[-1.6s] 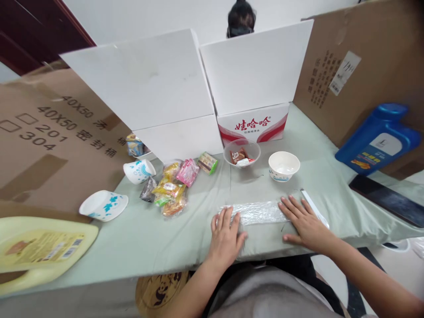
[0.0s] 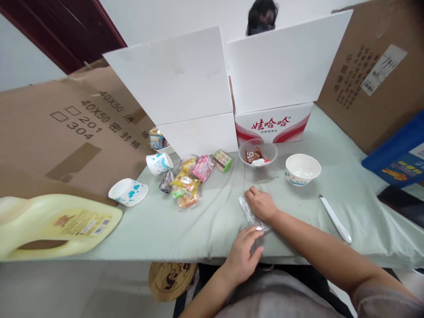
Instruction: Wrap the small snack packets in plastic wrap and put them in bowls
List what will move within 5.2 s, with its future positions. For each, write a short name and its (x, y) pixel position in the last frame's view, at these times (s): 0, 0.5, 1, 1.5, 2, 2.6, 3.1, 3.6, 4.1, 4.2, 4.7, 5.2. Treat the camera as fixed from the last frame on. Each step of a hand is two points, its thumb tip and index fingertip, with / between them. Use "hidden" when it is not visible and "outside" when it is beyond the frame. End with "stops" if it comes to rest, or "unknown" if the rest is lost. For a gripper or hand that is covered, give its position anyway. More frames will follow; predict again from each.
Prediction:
clear plastic wrap piece: (252, 215) (262, 209) (258, 199) (257, 194) (259, 195) (259, 195) (254, 197) (278, 186) (303, 173) stops
green-edged snack packet: (221, 160) (221, 160) (221, 160) (221, 160) (221, 160) (221, 160) (221, 160) (221, 160) (221, 160) (221, 160) (223, 158) (250, 198)
left hand: (258, 249)/(264, 234) (258, 229)/(262, 223) (254, 208)/(255, 200) (251, 205)/(256, 203) (246, 203)/(255, 197) (254, 208)/(259, 207) (244, 198)/(248, 199) (246, 198)/(249, 200) (245, 200)/(249, 198) (245, 198)/(248, 191) (230, 167)/(228, 159) (236, 197)/(235, 185)
right hand: (247, 198)/(246, 197) (257, 190)/(259, 190) (263, 187)/(261, 184) (265, 212)/(260, 218) (261, 189)/(260, 190) (261, 187)/(257, 185) (256, 196)/(253, 196) (288, 170)/(290, 166) (313, 176)/(312, 181) (315, 199)/(316, 198) (320, 208)/(317, 207) (324, 209)/(319, 204)

